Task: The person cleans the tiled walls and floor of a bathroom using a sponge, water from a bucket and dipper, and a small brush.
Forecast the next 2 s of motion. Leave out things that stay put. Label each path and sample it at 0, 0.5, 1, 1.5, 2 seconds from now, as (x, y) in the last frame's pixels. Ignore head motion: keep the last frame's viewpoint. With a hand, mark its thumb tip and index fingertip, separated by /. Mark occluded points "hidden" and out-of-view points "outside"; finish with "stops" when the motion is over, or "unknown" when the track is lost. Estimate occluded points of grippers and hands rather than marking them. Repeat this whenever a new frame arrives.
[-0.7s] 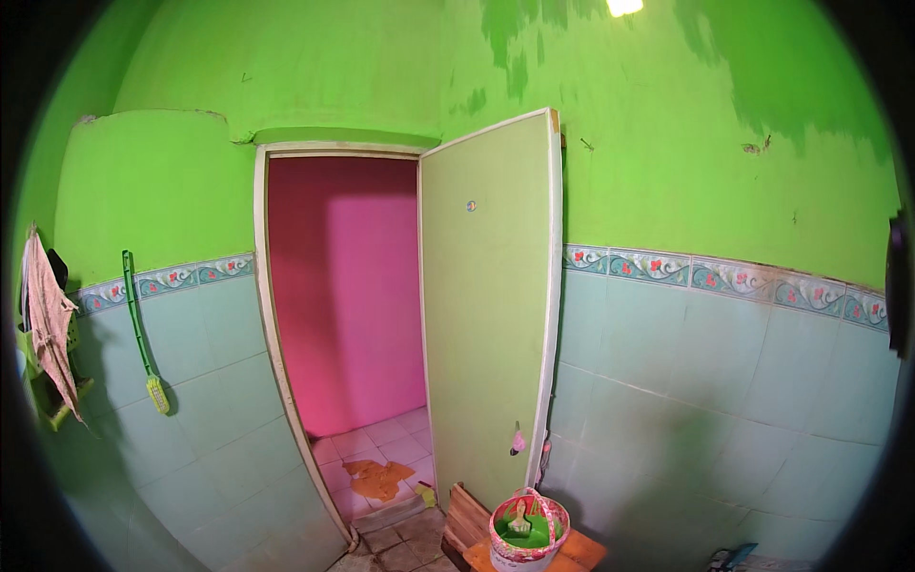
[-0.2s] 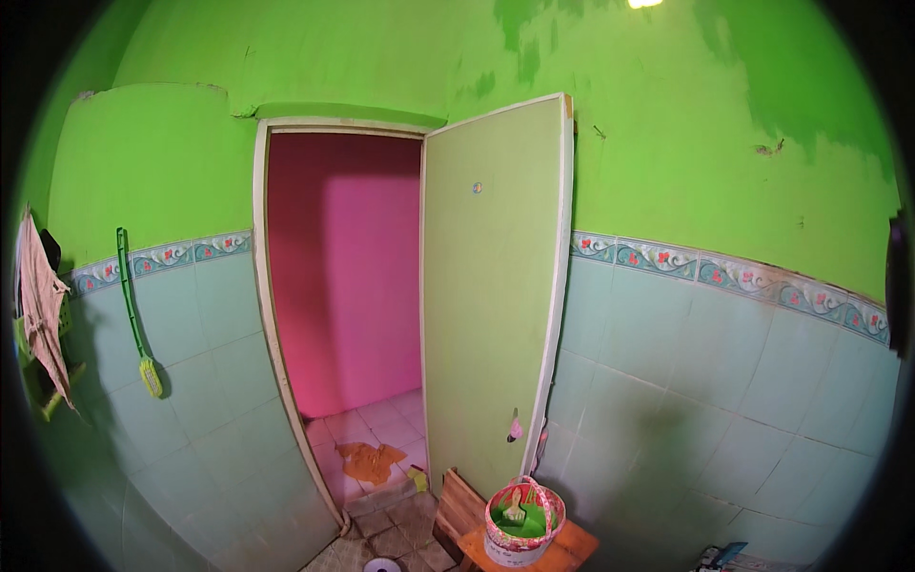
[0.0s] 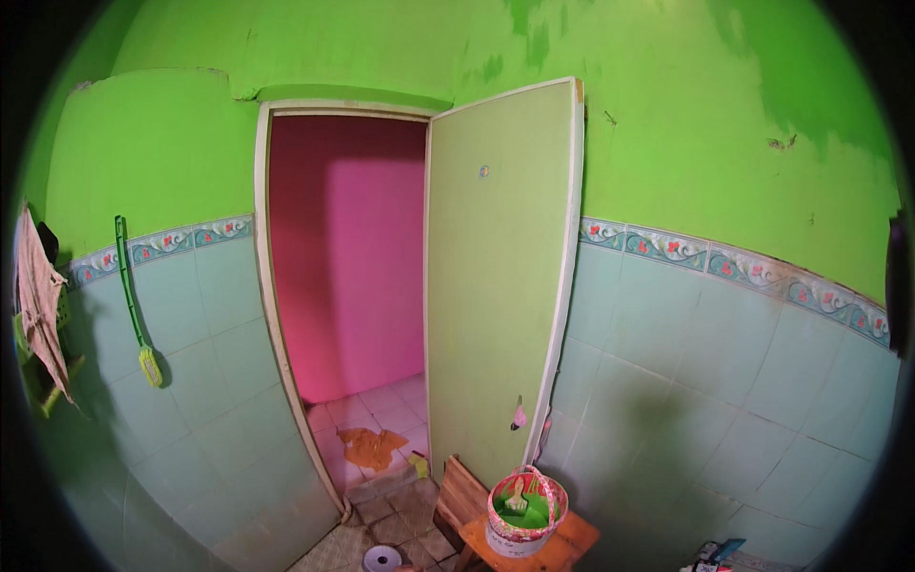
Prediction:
orange wooden stool: (563, 545) (533, 556) (515, 556) stops
bucket of green paint with brush: (525, 513) (533, 512) (540, 516) (548, 519) (538, 522)
left hand: (424, 561)/(431, 568) (436, 558)/(443, 565) (457, 553)/(468, 566) outside (427, 570)/outside
right hand: (573, 546)/(558, 546) (579, 554)/(560, 556) stops

